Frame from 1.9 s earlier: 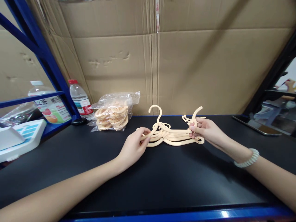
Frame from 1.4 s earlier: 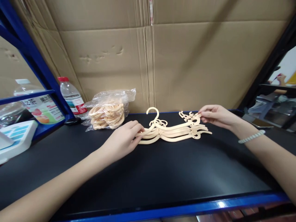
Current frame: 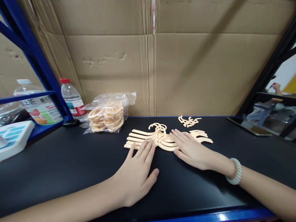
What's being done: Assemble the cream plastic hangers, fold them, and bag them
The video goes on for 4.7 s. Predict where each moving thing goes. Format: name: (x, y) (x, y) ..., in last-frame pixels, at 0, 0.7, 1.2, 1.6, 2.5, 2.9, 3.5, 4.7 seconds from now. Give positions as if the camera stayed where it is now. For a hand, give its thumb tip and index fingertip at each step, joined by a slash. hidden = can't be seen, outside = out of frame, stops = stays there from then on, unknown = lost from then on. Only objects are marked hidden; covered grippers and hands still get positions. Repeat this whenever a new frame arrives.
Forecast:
stack of cream plastic hangers: (161, 138) (161, 134) (162, 134) (162, 134) (162, 135) (162, 135) (159, 132) (159, 132)
left hand: (158, 170)/(159, 146) (158, 165)/(158, 142) (148, 145)/(146, 129) (144, 142)/(146, 132) (146, 145)/(145, 133) (146, 146)/(147, 133) (155, 166)/(162, 164) (158, 170)/(167, 165)
right hand: (174, 149)/(168, 134) (176, 143)/(171, 132) (177, 143)/(171, 131) (177, 143)/(171, 131) (178, 142)/(172, 130) (177, 144)/(172, 130) (184, 127)/(179, 123) (196, 123)/(188, 124)

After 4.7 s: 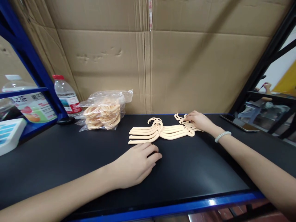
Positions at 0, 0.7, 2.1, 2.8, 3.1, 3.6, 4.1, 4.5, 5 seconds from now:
cream plastic hanger: (160, 136) (160, 136) (160, 136) (170, 124) (169, 125) (169, 126) (170, 127) stops
cream hanger end piece: (189, 117) (184, 113) (122, 128) (121, 124) (126, 124) stops
left hand: (154, 163)/(162, 159) (154, 174)/(165, 163) (139, 129)/(138, 132) (135, 128)/(131, 130) (136, 130)/(133, 132) (137, 131)/(134, 131) (136, 130)/(134, 131) (137, 131)/(135, 132) (137, 133)/(132, 132)
right hand: (191, 120)/(184, 121) (186, 112)/(184, 113) (165, 134)/(163, 126) (170, 131)/(173, 130) (171, 129)/(171, 127) (172, 129)/(172, 127) (172, 129)/(171, 130) (172, 130)/(170, 130) (172, 131)/(170, 131)

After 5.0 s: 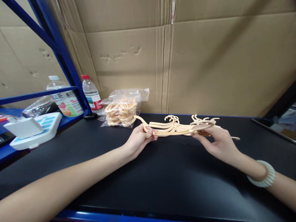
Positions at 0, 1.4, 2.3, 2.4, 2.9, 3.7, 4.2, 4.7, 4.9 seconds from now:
cream plastic hanger: (191, 130) (180, 145) (178, 143) (178, 143) (177, 139) stops
cream hanger end piece: (143, 123) (132, 154) (133, 148) (133, 148) (135, 142) stops
left hand: (155, 133)/(150, 131) (185, 198)/(187, 164) (181, 187)/(186, 162) (181, 185)/(183, 157) (180, 172)/(179, 145) (180, 185)/(194, 176) stops
right hand: (195, 134)/(192, 133) (188, 149)/(190, 153) (187, 147)/(183, 140) (186, 150)/(181, 136) (183, 146)/(180, 130) (187, 160)/(190, 164) (188, 160)/(191, 164) (191, 162)/(187, 165) (191, 162)/(186, 164)

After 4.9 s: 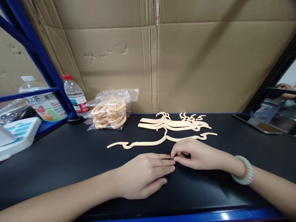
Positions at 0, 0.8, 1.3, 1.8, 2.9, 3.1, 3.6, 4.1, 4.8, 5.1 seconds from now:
cream plastic hanger: hidden hidden hidden hidden hidden hidden hidden hidden (168, 117) (174, 115)
cream hanger end piece: hidden (201, 116) (201, 116) (201, 116) (204, 117) (204, 116) (184, 123) (146, 137) (118, 119) (123, 118)
left hand: (166, 183)/(179, 171) (164, 182)/(182, 173) (160, 162)/(165, 141) (162, 162)/(165, 141) (162, 171)/(175, 161) (162, 171)/(175, 162) (169, 164)/(174, 149) (157, 137)/(155, 146) (134, 121)/(133, 120) (136, 122)/(134, 123)
right hand: (178, 159)/(174, 162) (173, 156)/(171, 160) (183, 139)/(179, 137) (189, 140)/(192, 143) (206, 117)/(201, 118) (207, 115)/(201, 115) (181, 125)/(183, 123) (179, 131)/(178, 130) (185, 125)/(186, 123) (188, 122)/(188, 122)

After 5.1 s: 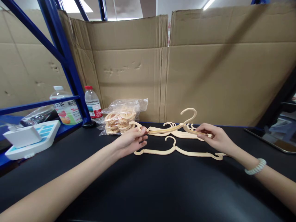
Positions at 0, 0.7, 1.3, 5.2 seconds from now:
cream plastic hanger: (184, 126) (183, 128) (177, 123) (181, 154)
cream hanger end piece: (138, 126) (138, 129) (131, 130) (137, 165)
left hand: (147, 130)/(145, 131) (147, 140)/(143, 136) (145, 134)/(143, 134) unknown
right hand: (197, 134)/(197, 134) (198, 134)/(197, 135) (196, 137)/(194, 136) (204, 162)/(206, 161)

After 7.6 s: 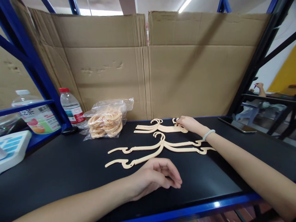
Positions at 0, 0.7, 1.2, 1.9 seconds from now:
cream hanger end piece: (178, 121) (176, 119) (149, 142) (134, 127)
left hand: (169, 192)/(178, 180) (173, 167)/(176, 157) (160, 145)/(158, 151) (149, 133)/(146, 135)
right hand: (180, 124)/(178, 126) (177, 122)/(175, 121) (162, 146)/(160, 146) (175, 130)/(176, 131)

